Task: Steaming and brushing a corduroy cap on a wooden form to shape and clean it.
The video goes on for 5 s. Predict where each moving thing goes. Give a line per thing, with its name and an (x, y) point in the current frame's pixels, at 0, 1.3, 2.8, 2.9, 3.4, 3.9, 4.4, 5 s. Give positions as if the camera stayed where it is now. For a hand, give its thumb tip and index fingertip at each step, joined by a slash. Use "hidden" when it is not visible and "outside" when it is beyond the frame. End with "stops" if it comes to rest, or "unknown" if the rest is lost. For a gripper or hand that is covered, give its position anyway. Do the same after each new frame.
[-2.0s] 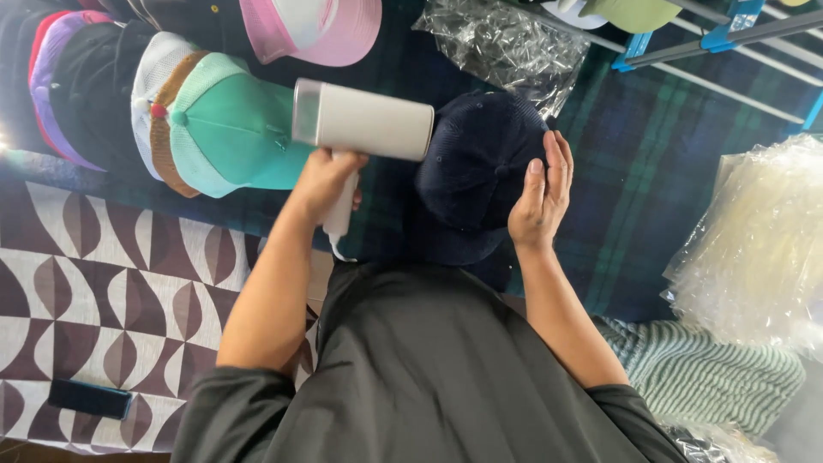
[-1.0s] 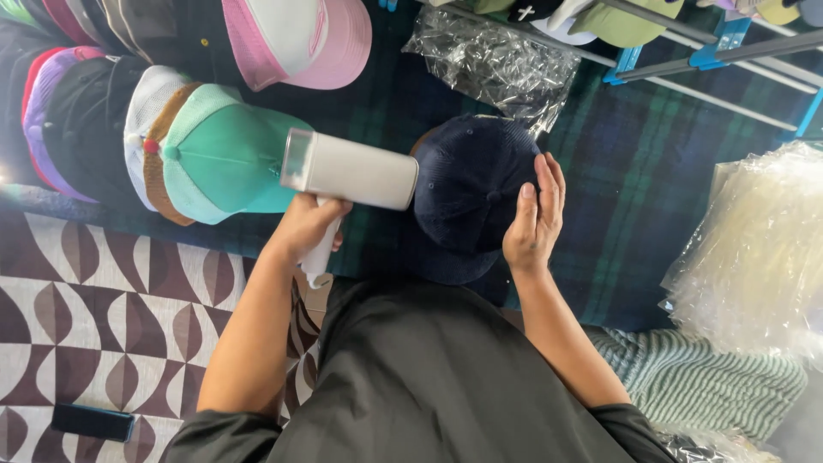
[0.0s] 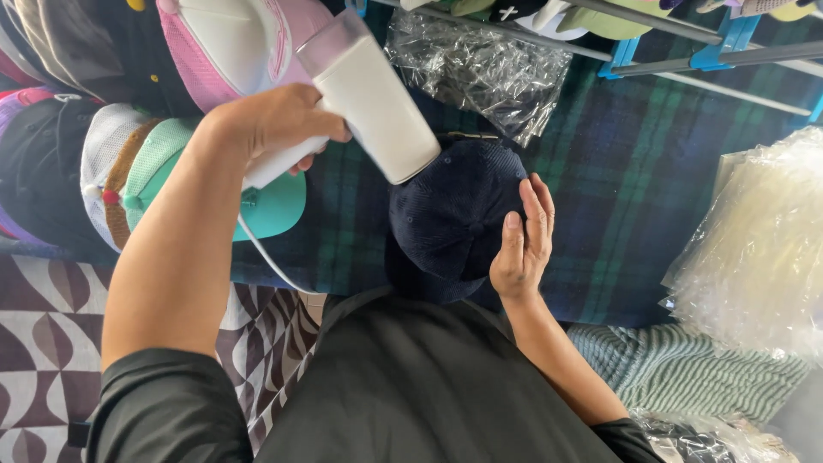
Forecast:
white handheld garment steamer: (368, 102) (479, 112) (378, 206) (352, 220) (327, 199) (332, 269) (425, 297) (361, 303)
left hand: (351, 134)/(330, 129) (437, 164)/(416, 132) (386, 254)/(351, 247) (355, 267)/(335, 264) (338, 230)/(335, 230) (345, 291)/(342, 295) (394, 326)/(374, 301) (354, 297)/(346, 308)

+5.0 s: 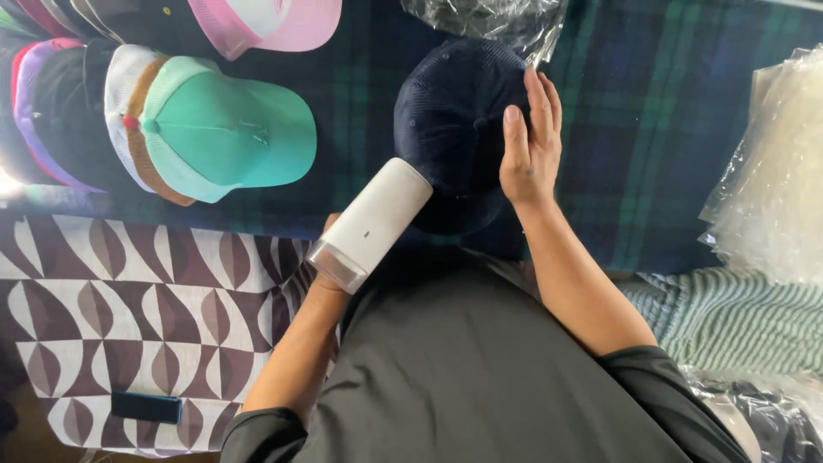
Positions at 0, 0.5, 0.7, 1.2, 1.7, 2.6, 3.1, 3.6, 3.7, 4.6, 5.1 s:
white handheld garment steamer: (370, 224) (327, 232) (361, 216) (621, 160) (546, 73) outside (575, 78) (569, 52) (562, 65) (556, 47) (614, 38)
left hand: (363, 218)/(356, 228) (347, 223)/(351, 240) (388, 229)/(396, 250) (468, 169)/(459, 127) (427, 110)/(410, 68) (476, 13)/(496, 37) (476, 14)/(494, 37) (478, 12)/(495, 36) (478, 13)/(494, 36) (476, 14)/(488, 35) (480, 9)/(496, 34)
right hand: (514, 108)/(526, 70) (488, 171)/(529, 133) (449, 277)/(448, 233) (585, 225)/(581, 204) (560, 144)/(590, 105) (633, 51)/(636, 22) (591, 142)/(609, 114) (582, 124)/(608, 77) (580, 130)/(609, 76) (579, 113)/(611, 77) (631, 68)/(619, 82)

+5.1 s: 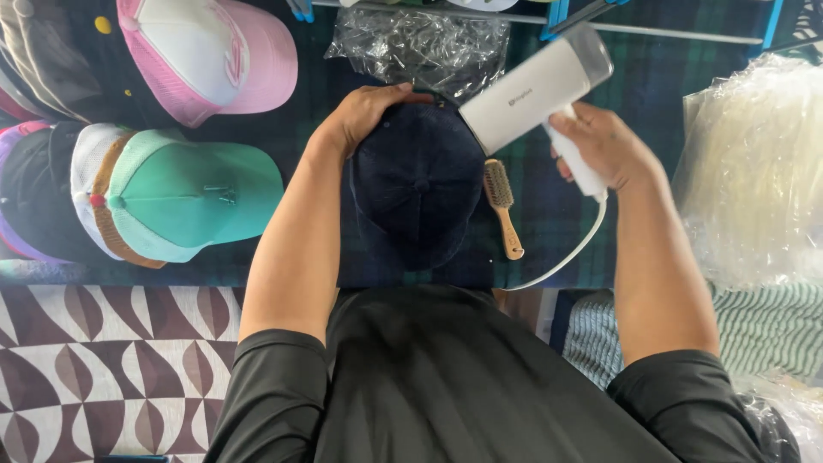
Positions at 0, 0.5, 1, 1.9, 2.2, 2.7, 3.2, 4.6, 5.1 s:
white handheld garment steamer: (538, 93) (542, 92) (540, 158) (514, 102) (538, 211) (520, 203) (540, 223) (537, 211) (513, 169)
right hand: (554, 119)/(550, 128) (550, 120)/(553, 134) (547, 178)/(540, 186) (518, 154)/(537, 118) (526, 253)/(542, 227) (515, 250)/(542, 232) (533, 244)/(527, 235) (535, 235)/(525, 239) (504, 224)/(538, 179)

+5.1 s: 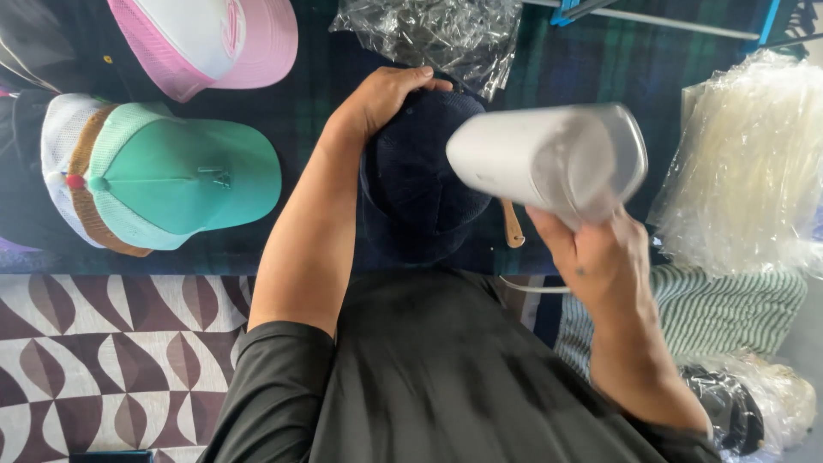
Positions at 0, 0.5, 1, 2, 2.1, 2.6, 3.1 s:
white handheld garment steamer: (547, 159) (558, 57) (576, 211) (526, 226) (527, 249) (545, 234) (524, 247)
left hand: (432, 69)/(452, 89) (430, 70)/(449, 89) (387, 74)/(408, 75) (369, 223)/(363, 200) stops
right hand: (534, 217)/(572, 171) (568, 92)/(569, 92) (567, 239)/(561, 249) (513, 269)/(551, 247) (518, 290)/(554, 275) (515, 262)/(551, 259) (508, 289)/(507, 280)

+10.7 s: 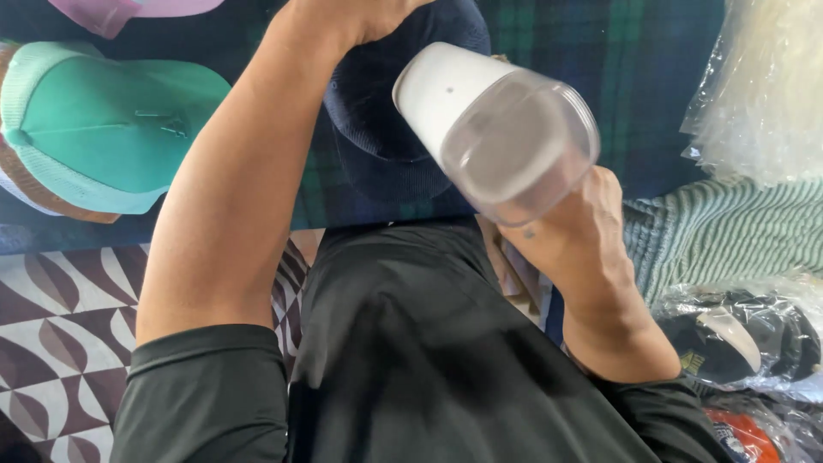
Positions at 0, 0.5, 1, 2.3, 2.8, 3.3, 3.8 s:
white handheld garment steamer: (495, 129) (513, 117) (512, 192) (570, 28) (641, 133) (289, 178) (384, 152)
right hand: (504, 182)/(516, 178) (501, 184)/(542, 135) (471, 190)/(511, 116) (544, 79)/(551, 79) (576, 175)/(562, 162) (383, 269)/(365, 223) outside

